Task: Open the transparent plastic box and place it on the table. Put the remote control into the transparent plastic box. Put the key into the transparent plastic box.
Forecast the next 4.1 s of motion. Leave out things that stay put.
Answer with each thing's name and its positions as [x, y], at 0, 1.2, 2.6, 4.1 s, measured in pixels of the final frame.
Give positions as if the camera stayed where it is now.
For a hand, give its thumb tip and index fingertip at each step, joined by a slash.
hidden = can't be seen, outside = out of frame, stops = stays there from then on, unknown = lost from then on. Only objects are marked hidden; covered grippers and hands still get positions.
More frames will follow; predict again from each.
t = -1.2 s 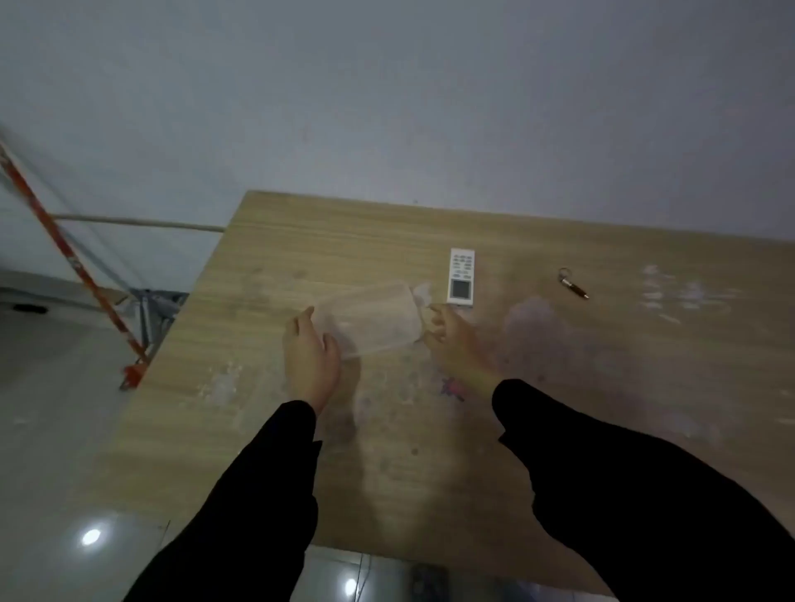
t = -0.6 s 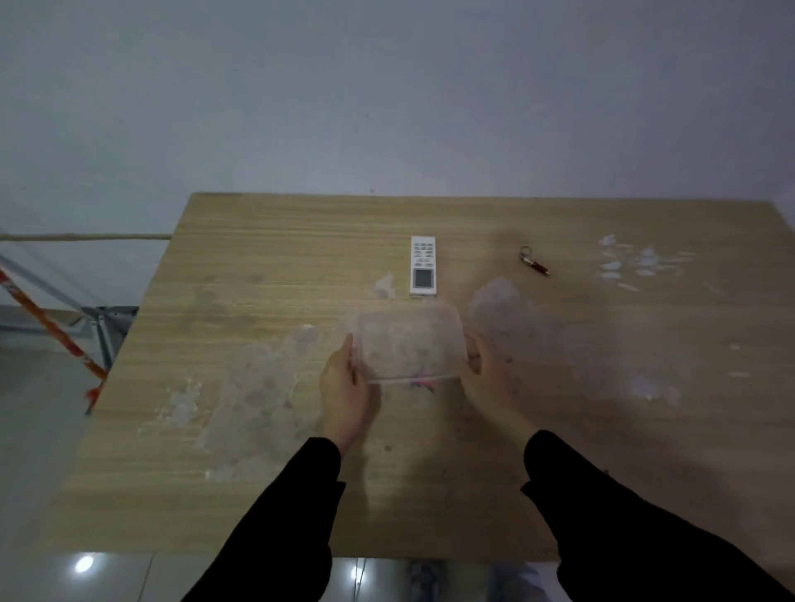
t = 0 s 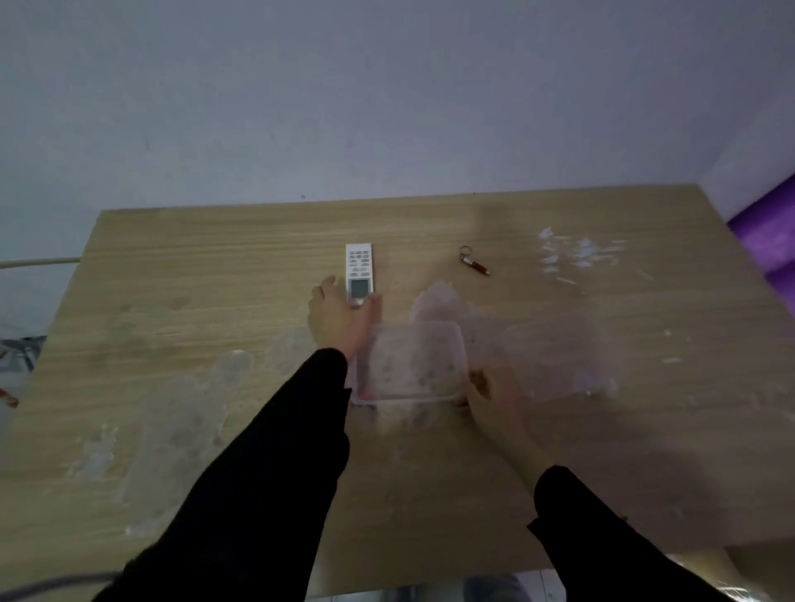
transparent plastic lid: [559, 357] [559, 357] [559, 357] [576, 358]
white remote control: [359, 273] [406, 377] stops
red key with ring: [475, 263] [475, 263] [416, 325] [408, 338]
left hand: [374, 294]/[334, 281] [383, 389]/[396, 353] [405, 332]/[411, 317] [403, 360]/[418, 342]
right hand: [459, 373]/[458, 385] [486, 342]/[483, 349] [429, 327]/[428, 321] [509, 345]/[521, 334]

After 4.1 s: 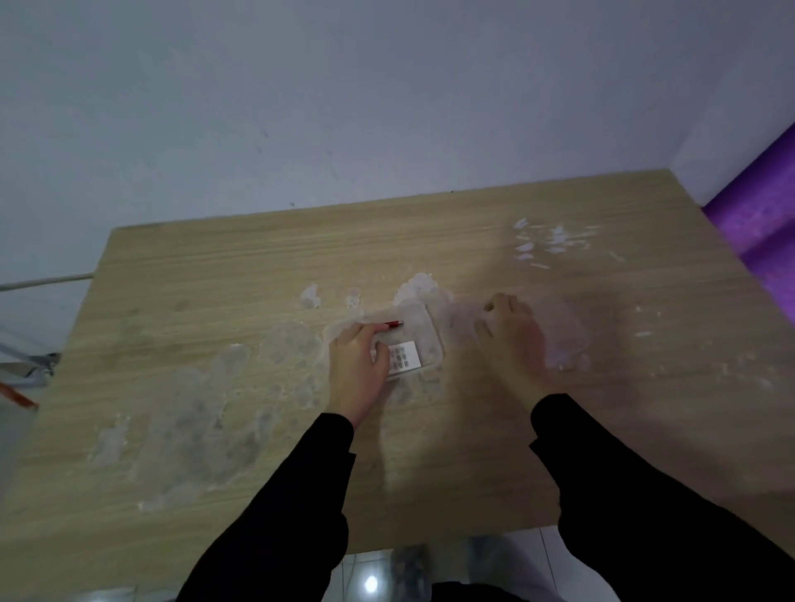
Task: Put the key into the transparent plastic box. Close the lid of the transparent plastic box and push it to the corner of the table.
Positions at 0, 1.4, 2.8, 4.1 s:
transparent plastic box: [391, 343] [391, 343] [391, 343] [556, 255]
transparent plastic lid: [542, 333] [384, 339] [379, 335] [569, 239]
left hand: [379, 342]/[392, 325] [342, 356]/[332, 330] [377, 343]/[361, 304] [532, 292]/[539, 282]
right hand: [480, 325]/[490, 315] [440, 330]/[435, 315] [386, 345]/[393, 306] [586, 282]/[579, 280]

